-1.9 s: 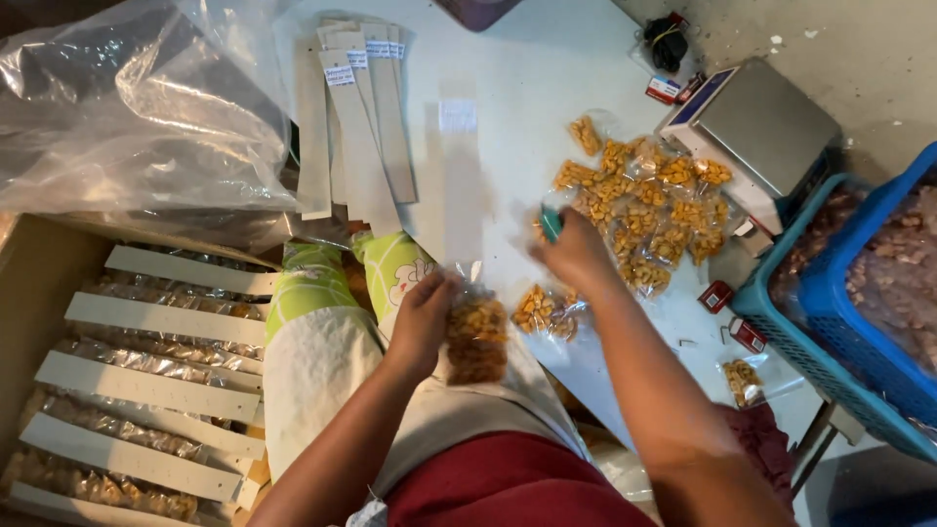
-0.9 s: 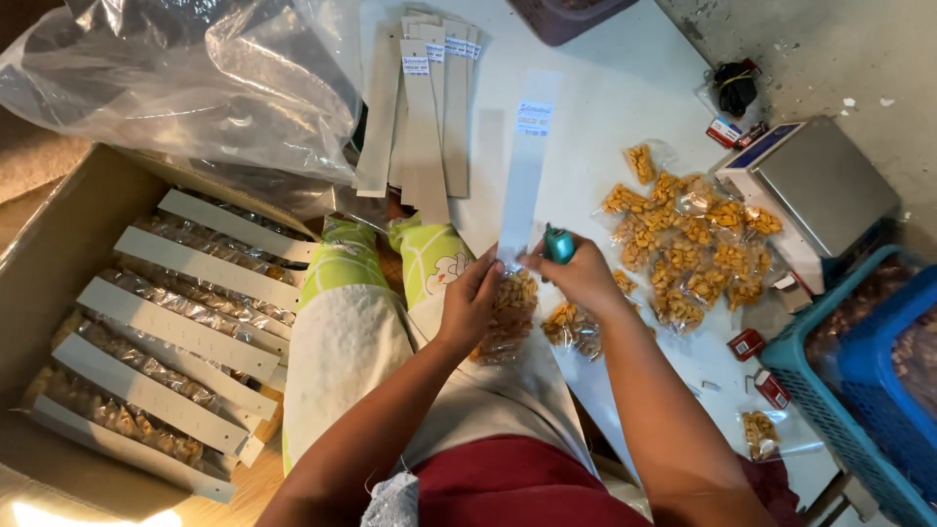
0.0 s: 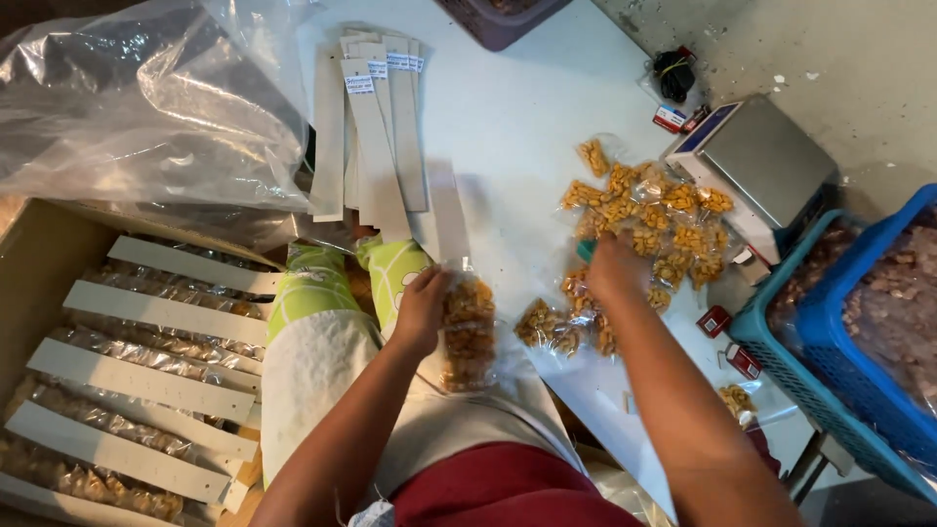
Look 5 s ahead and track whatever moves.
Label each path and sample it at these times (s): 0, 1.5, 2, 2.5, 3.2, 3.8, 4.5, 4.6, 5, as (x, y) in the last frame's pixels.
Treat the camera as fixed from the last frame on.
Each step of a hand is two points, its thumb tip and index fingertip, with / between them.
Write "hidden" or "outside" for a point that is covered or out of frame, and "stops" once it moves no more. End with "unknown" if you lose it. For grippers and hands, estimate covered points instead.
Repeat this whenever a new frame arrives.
teal stapler: (587, 250) (497, 237) (587, 217) (511, 234) (490, 227) (584, 254) (522, 223) (549, 215) (502, 227)
labelled cardboard strip with snack packets: (457, 263) (487, 241) (447, 263) (461, 250) (473, 247) (445, 260) (471, 252) (474, 257) (483, 258)
small clear snack packet: hidden (583, 194) (557, 222) (463, 291) (458, 290) (454, 290) hidden hidden hidden
small clear snack packet: hidden hidden hidden hidden (571, 282) (567, 280) (471, 273) stops
left hand: (449, 274)/(451, 269) (476, 282)/(473, 239) (449, 272)/(443, 272) (454, 259)/(451, 242) (468, 274)/(461, 229) (442, 254)/(435, 258) (459, 248)/(460, 229) (460, 250)/(464, 225) (480, 270)/(478, 226)
right hand: (599, 265)/(612, 243) (529, 184)/(507, 196) (571, 229)/(583, 218) (476, 251)/(485, 247) (533, 171)/(500, 200) (563, 272)/(570, 265) (495, 230)/(505, 228) (556, 169)/(546, 191) (556, 176)/(526, 201)

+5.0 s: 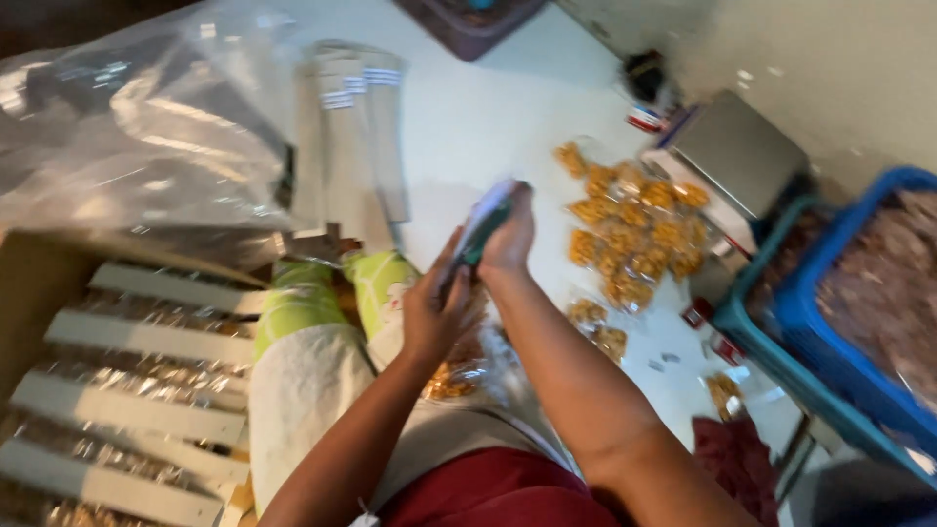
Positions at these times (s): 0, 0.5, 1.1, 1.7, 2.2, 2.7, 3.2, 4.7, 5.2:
teal stapler: (486, 231) (646, 254) (512, 221) (503, 208) (547, 217) (524, 215) (507, 222) hidden hidden
labelled cardboard strip with snack packets: (468, 263) (472, 264) (443, 277) (446, 280) (426, 281) (434, 286) (461, 282) hidden hidden
small clear snack packet: hidden (619, 277) (463, 266) (472, 264) (449, 279) hidden hidden hidden hidden
small clear snack packet: hidden (586, 247) (586, 247) (586, 247) (517, 252) (467, 277) hidden hidden hidden
left hand: (465, 275)/(461, 232) (455, 248)/(446, 238) (429, 233)/(451, 235) (453, 242)/(453, 210) (438, 239)/(436, 230) (447, 245)/(451, 231) (472, 257)/(477, 221) unknown
right hand: (535, 179)/(507, 205) (626, 260)/(655, 259) (470, 237)/(481, 226) (524, 146)/(500, 170) (513, 240)/(523, 227) (487, 216)/(501, 212) (551, 176)/(530, 176) unknown

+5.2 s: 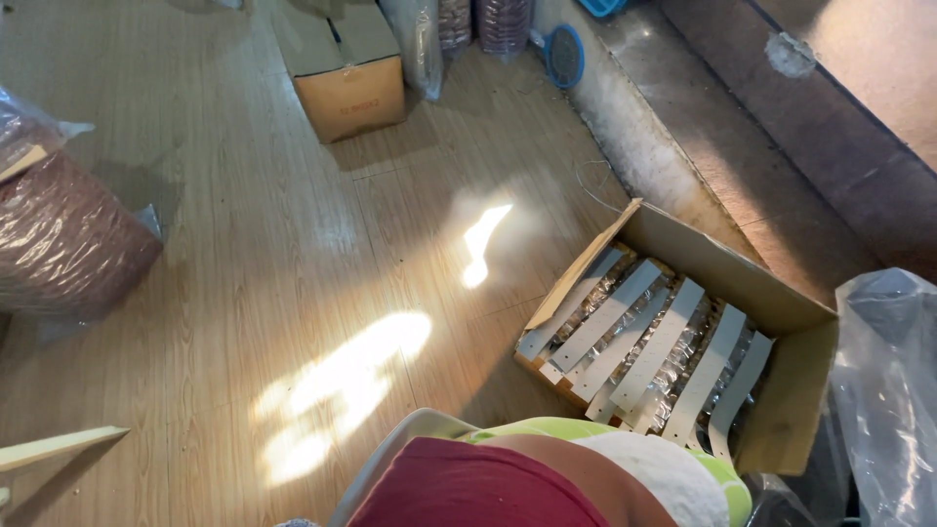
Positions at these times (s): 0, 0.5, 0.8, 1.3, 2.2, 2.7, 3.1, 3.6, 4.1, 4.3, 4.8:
labelled cardboard strip with snack packets: hidden outside outside outside outside (860, 373) (580, 295) (587, 318) stops

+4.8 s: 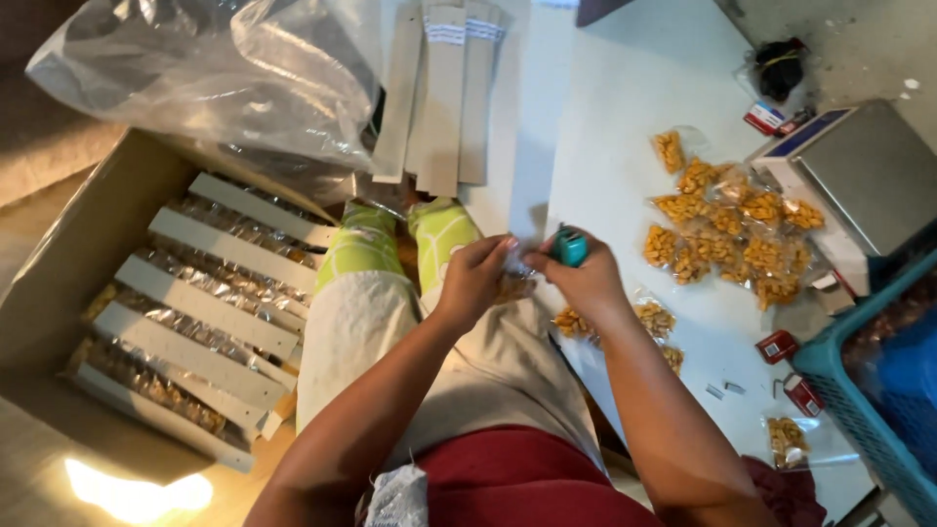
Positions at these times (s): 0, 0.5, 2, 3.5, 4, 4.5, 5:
teal stapler: (571, 247) (583, 234) (682, 311) (604, 239) (593, 234) (635, 297) (620, 301)
labelled cardboard strip: (540, 124) (523, 116) (534, 178) (589, 132) (676, 151) (539, 170) (566, 149)
small clear snack packet: (653, 318) hidden (652, 313) (551, 286) (538, 293) (527, 300) (525, 299)
small clear snack packet: hidden hidden (586, 316) (586, 316) (586, 316) (586, 316) (563, 331)
left hand: (523, 247)/(526, 243) (511, 252)/(519, 244) (496, 249)/(504, 239) (541, 257)/(547, 240) (553, 266)/(570, 222) (517, 260)/(520, 258) (532, 265)/(532, 245)
right hand: (526, 261)/(543, 252) (535, 256)/(554, 246) (655, 329)/(675, 320) (549, 254)/(583, 244) (655, 186)/(613, 205) (607, 321)/(634, 309) (589, 325)/(588, 310)

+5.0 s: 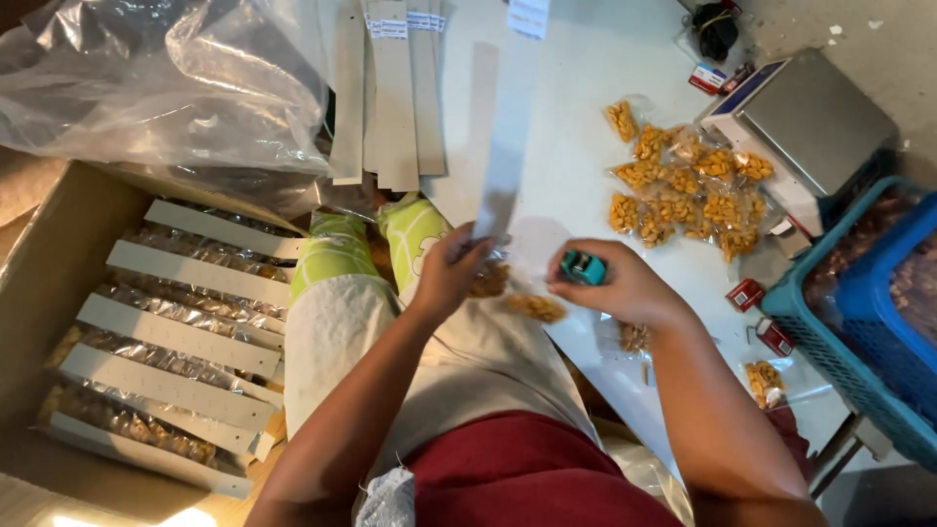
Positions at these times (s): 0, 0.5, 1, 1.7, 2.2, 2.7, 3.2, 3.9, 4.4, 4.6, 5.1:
teal stapler: (584, 268) (582, 214) (567, 183) (572, 206) (601, 262) (559, 228) (557, 196) (636, 319) (553, 239) (552, 233) (532, 203)
labelled cardboard strip: (511, 124) (552, 103) (552, 99) (566, 113) (480, 131) (508, 114) (590, 140) (479, 198) (512, 172) (510, 166) (525, 157)
small clear snack packet: hidden hidden hidden hidden hidden hidden hidden (488, 324) (492, 320) (491, 312) (500, 338)
small clear snack packet: (533, 306) (525, 261) (510, 249) (519, 271) (485, 268) hidden hidden hidden hidden hidden hidden
small clear snack packet: hidden hidden hidden hidden (561, 291) (505, 251) (499, 262) (491, 275) hidden hidden hidden
small clear snack packet: (632, 337) (632, 337) (632, 337) (632, 337) (632, 337) (632, 337) (632, 337) (630, 311) (503, 270) (502, 264) (510, 275)
left hand: (495, 245)/(493, 226) (509, 231)/(517, 210) (492, 221)/(501, 187) (510, 247)/(511, 217) (479, 231)/(475, 216) (491, 221)/(497, 209) (521, 231)/(531, 186) (487, 242)/(482, 252) (476, 230)/(498, 227) (496, 244)/(502, 227) (495, 243)/(500, 200)
right hand: (558, 296)/(555, 282) (519, 225)/(551, 216) (630, 126)/(566, 158) (562, 179)/(563, 190) (572, 285)/(576, 275) (527, 231)/(537, 240) (610, 137)/(570, 164) (627, 333)/(632, 307) (522, 244)/(531, 249) (518, 242)/(532, 241) (572, 139)/(552, 160)

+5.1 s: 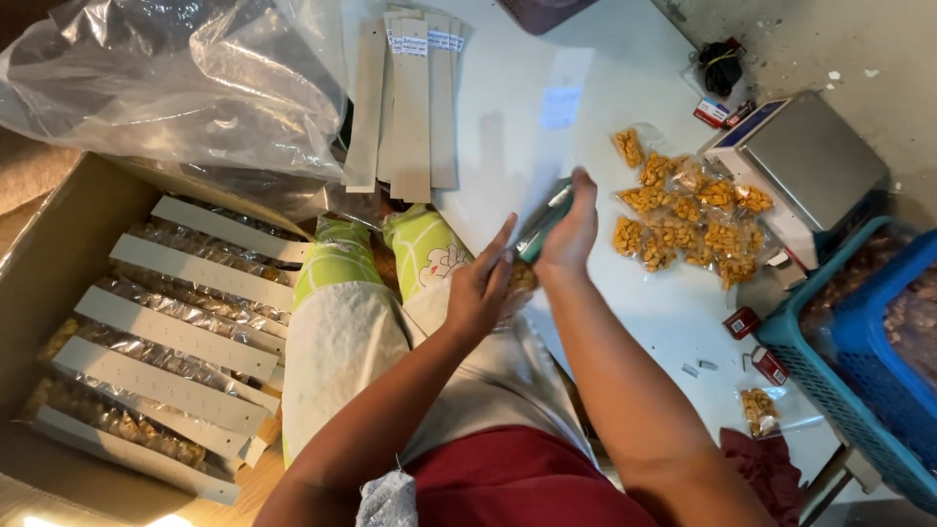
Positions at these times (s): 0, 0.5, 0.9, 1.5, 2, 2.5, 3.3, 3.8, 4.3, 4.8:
teal stapler: (543, 221) (648, 191) (632, 267) (605, 232) (577, 233) (522, 234) (513, 222) (663, 212) (530, 218) (515, 207)
labelled cardboard strip: (539, 176) (518, 247) (472, 236) (470, 250) (470, 247) (477, 226) (494, 232) (477, 242) (483, 226) (498, 224)
small clear snack packet: (504, 352) (512, 378) (494, 364) (500, 366) (500, 363) (485, 356) (488, 363) (490, 366) (485, 352) hidden
small clear snack packet: (520, 291) (526, 302) (489, 286) (486, 291) (484, 291) hidden hidden hidden hidden hidden
small clear snack packet: hidden hidden (627, 215) (595, 212) (554, 222) (477, 280) (482, 283) (484, 284) hidden hidden
small clear snack packet: hidden hidden hidden hidden (617, 222) (617, 222) (617, 222) (609, 229) (486, 270) hidden
left hand: (506, 258)/(512, 216) (509, 267)/(508, 258) (477, 253)/(474, 257) (473, 258)/(468, 264) (478, 258)/(471, 254) (444, 244)/(471, 244) (485, 271)/(486, 234) (480, 247)/(477, 249) (465, 228)/(483, 221) (482, 247)/(489, 205)
right hand: (586, 162)/(564, 181) (643, 198)/(658, 178) (629, 282)/(632, 231) (601, 244)/(616, 217) (562, 241)/(576, 227) (493, 248)/(503, 247) (545, 163)/(528, 185) (640, 231)/(643, 225) (502, 232)/(506, 220) (552, 146)/(534, 164)

